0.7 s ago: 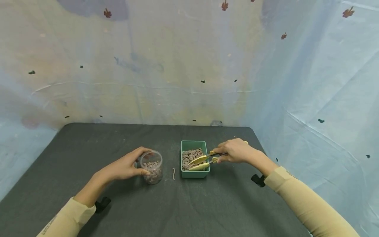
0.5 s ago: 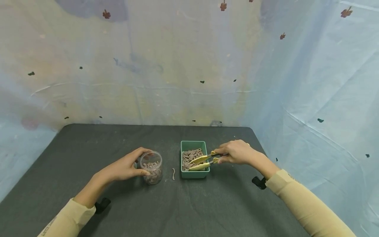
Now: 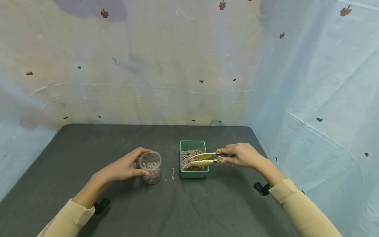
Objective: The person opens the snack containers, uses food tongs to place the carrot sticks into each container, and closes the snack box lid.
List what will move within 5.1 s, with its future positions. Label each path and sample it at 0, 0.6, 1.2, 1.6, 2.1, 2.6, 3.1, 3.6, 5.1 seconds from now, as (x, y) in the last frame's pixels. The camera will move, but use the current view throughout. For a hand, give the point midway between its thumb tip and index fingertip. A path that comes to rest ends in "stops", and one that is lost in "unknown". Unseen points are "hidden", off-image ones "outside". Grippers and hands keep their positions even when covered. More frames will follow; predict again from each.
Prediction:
yellow food tongs: (219, 156) (219, 154) (217, 151) (210, 144) (196, 143) (186, 148) (181, 152) (181, 151) (212, 147)
small bunch of brownish snack sticks: (192, 159) (191, 155) (186, 150) (177, 144) (162, 144) (151, 152) (148, 156) (149, 157) hidden
right hand: (219, 159) (218, 156) (217, 152) (209, 147) (196, 145) (186, 150) (181, 154) (182, 152) (212, 149)

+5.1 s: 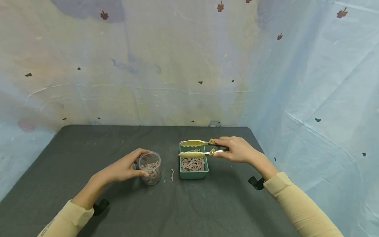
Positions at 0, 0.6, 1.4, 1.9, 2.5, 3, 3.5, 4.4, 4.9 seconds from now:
yellow food tongs: (211, 147) (212, 153) (206, 153) (205, 155) (207, 155) (210, 154) (212, 154) (216, 155) (217, 152)
large bunch of brownish snack sticks: hidden hidden hidden hidden (190, 162) (189, 161) (190, 160) (191, 157) (190, 153)
right hand: (211, 149) (212, 153) (204, 153) (204, 157) (207, 156) (209, 156) (211, 157) (217, 156) (217, 153)

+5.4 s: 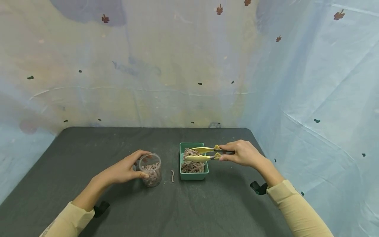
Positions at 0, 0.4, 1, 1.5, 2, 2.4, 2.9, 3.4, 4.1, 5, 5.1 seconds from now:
yellow food tongs: (217, 152) (217, 151) (212, 147) (201, 146) (189, 148) (181, 151) (179, 153) (179, 152) (196, 145) (232, 141) (233, 142)
large bunch of brownish snack sticks: (191, 153) (190, 152) (183, 147) (171, 147) (158, 151) (151, 157) (150, 159) hidden hidden hidden hidden
right hand: (217, 154) (217, 153) (212, 150) (202, 149) (190, 150) (182, 153) (179, 155) (179, 154) (197, 148) (229, 144) (230, 145)

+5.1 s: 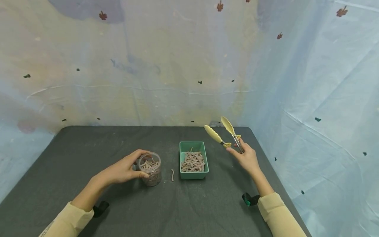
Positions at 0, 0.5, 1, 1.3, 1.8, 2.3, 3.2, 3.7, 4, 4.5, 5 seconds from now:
yellow food tongs: (233, 142) (233, 146) (233, 151) (234, 153) stops
left hand: (147, 165) (147, 165) (147, 165) (147, 165) (147, 165) (147, 165) (139, 163) (125, 166) (123, 170) stops
right hand: (230, 144) (230, 149) (232, 153) (233, 155) (235, 155) (238, 150) (206, 146) (174, 157) (161, 163) (154, 165) (153, 167)

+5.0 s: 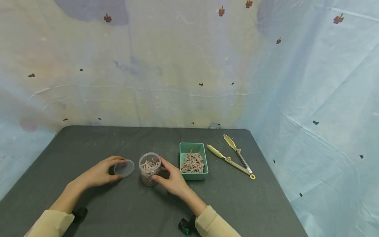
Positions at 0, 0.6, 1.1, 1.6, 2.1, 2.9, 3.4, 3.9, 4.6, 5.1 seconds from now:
clear round plastic lid: (124, 169) (125, 153) (142, 150) (149, 158) (149, 160) stops
left hand: (122, 170) (123, 155) (138, 152) (146, 160) stops

